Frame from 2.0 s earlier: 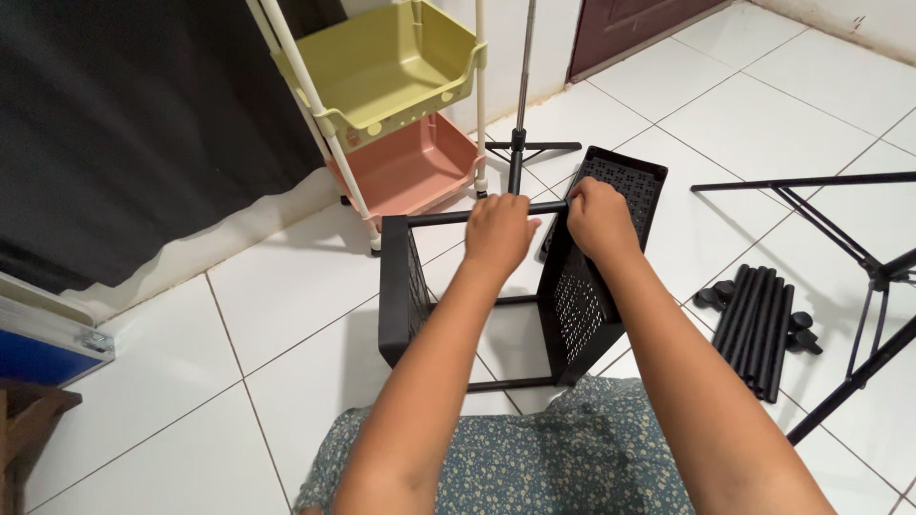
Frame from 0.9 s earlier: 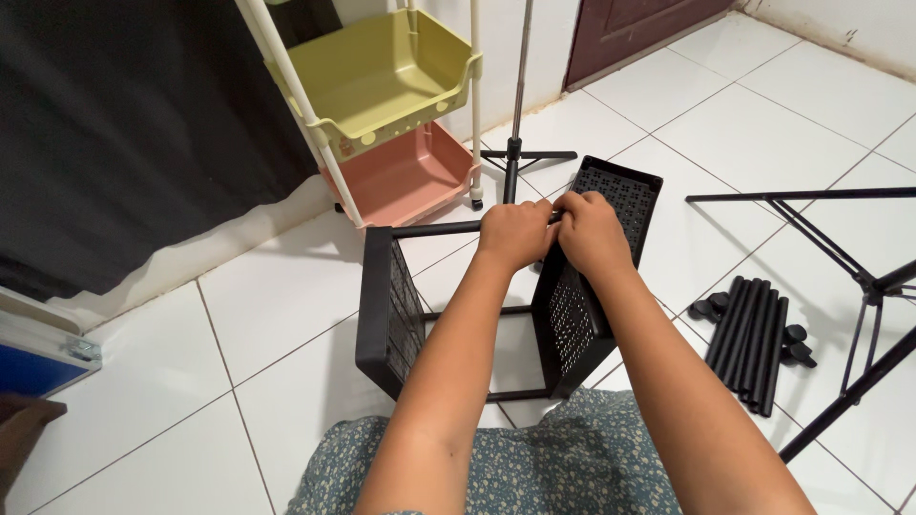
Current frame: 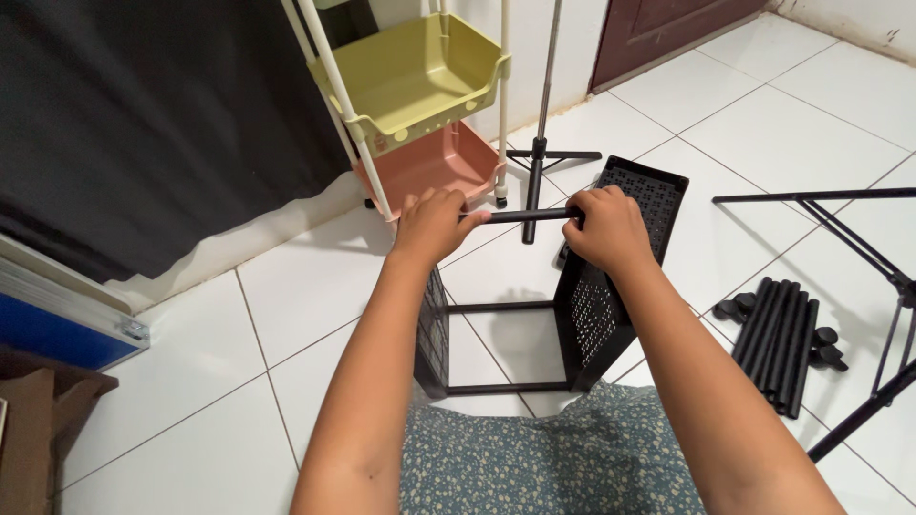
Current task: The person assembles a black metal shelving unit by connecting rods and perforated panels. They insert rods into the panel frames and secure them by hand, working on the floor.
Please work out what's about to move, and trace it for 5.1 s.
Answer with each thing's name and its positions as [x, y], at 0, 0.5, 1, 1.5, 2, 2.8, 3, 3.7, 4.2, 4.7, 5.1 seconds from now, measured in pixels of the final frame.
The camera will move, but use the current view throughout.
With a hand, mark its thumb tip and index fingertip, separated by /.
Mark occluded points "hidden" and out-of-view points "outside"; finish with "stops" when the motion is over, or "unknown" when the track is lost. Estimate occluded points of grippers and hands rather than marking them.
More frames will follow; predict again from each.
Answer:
left hand: [487, 217]/[460, 215] [483, 224]/[461, 218] [469, 225]/[470, 225] [471, 224]/[474, 218] [468, 225]/[475, 213] [469, 229]/[467, 220] [468, 226]/[467, 217] stops

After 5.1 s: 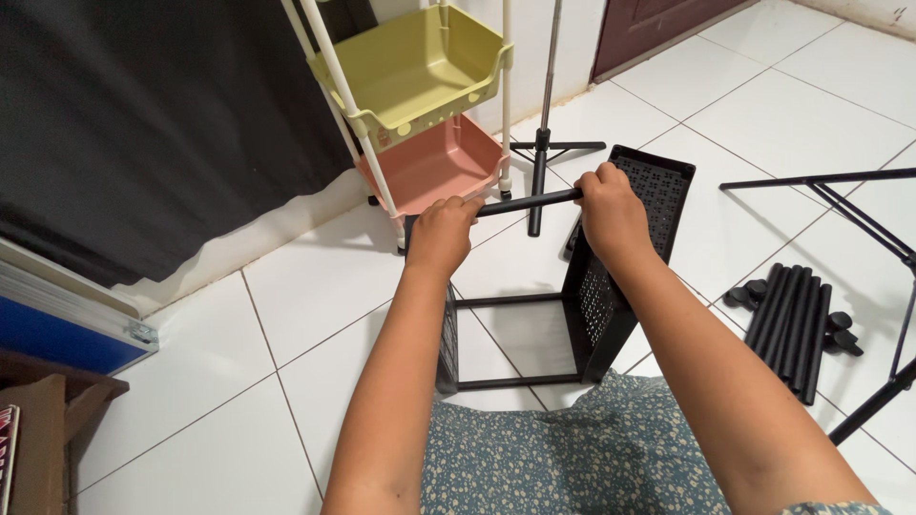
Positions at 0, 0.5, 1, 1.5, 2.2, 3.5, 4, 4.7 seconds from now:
left hand: [464, 220]/[479, 207] [466, 221]/[479, 205] [472, 226]/[463, 209] [468, 223]/[446, 213] [458, 221]/[448, 219] [459, 227]/[449, 209] [465, 229]/[448, 204] [461, 221]/[453, 214]
right hand: [577, 197]/[583, 190] [578, 200]/[581, 189] [574, 204]/[579, 190] [561, 207]/[551, 186] [576, 200]/[557, 186] [566, 202]/[566, 198] [551, 221]/[547, 188] [570, 206]/[551, 190]

